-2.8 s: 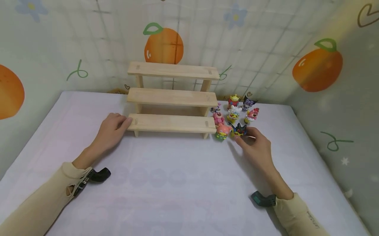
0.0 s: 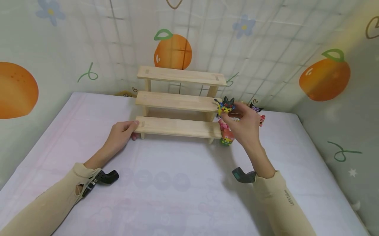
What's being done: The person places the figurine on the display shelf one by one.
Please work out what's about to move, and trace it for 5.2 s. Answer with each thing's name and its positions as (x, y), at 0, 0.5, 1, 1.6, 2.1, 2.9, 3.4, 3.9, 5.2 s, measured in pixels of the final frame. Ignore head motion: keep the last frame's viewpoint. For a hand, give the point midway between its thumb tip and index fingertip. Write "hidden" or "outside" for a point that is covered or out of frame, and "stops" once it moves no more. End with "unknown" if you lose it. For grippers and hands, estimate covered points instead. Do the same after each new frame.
yellow figurine with black and blue hood: (225, 107) (222, 106) (220, 102) (209, 100) (188, 97) (162, 96) (148, 95) (144, 93) (144, 93)
right hand: (235, 111) (233, 109) (230, 107) (219, 104) (200, 101) (175, 100) (164, 100) (158, 98) (189, 101)

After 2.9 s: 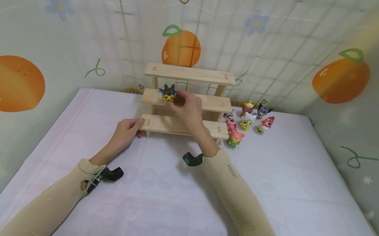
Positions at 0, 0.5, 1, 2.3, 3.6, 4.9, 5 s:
yellow figurine with black and blue hood: (169, 94) (155, 93) (151, 90) stops
right hand: (182, 99) (170, 98) (165, 96) (197, 100) (279, 101) (274, 122) (274, 123)

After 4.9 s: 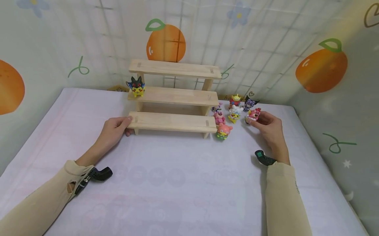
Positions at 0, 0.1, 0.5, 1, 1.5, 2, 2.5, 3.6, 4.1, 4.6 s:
pink bear ice-cream figurine: (253, 115) (253, 115) (256, 114) (267, 102) (248, 93) (226, 94) (219, 94) (191, 90) (177, 88) (164, 86)
right hand: (261, 115) (261, 115) (262, 114) (272, 102) (253, 95) (231, 96) (227, 98) (202, 96) (188, 93) (175, 92)

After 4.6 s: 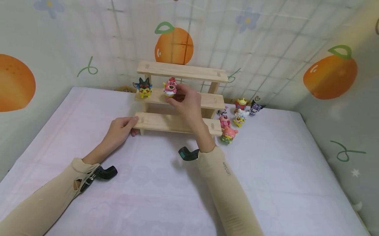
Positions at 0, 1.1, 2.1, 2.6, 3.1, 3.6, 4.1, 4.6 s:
right hand: (181, 94) (186, 96) (235, 93) (269, 93) (273, 101) (268, 106) (267, 107) (265, 109)

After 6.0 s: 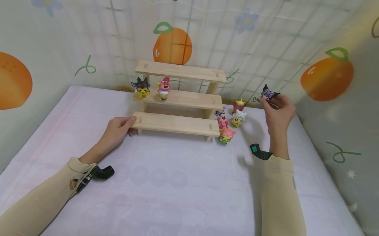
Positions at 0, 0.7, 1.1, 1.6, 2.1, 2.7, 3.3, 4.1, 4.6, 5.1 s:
black and purple Kuromi figurine: (268, 94) (240, 92) (222, 95) (219, 95) (213, 95) (213, 95) (199, 93) (187, 92) stops
right hand: (273, 97) (246, 96) (232, 99) (230, 98) (224, 98) (222, 98) (211, 97) (200, 95) (203, 97) (231, 96)

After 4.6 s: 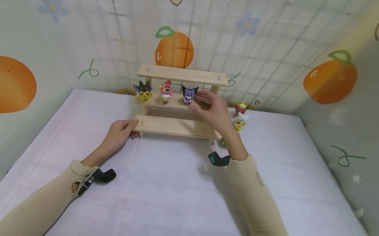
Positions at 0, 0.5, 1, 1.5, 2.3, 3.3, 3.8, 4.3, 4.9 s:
yellow figurine with white hood: (240, 122) (240, 122) (240, 122) (241, 120) (240, 120) (252, 113) (255, 109) (249, 104) (229, 99)
right hand: (204, 100) (232, 99) (257, 104) (250, 117) (247, 121) (258, 116) (262, 113) (257, 111) (239, 106)

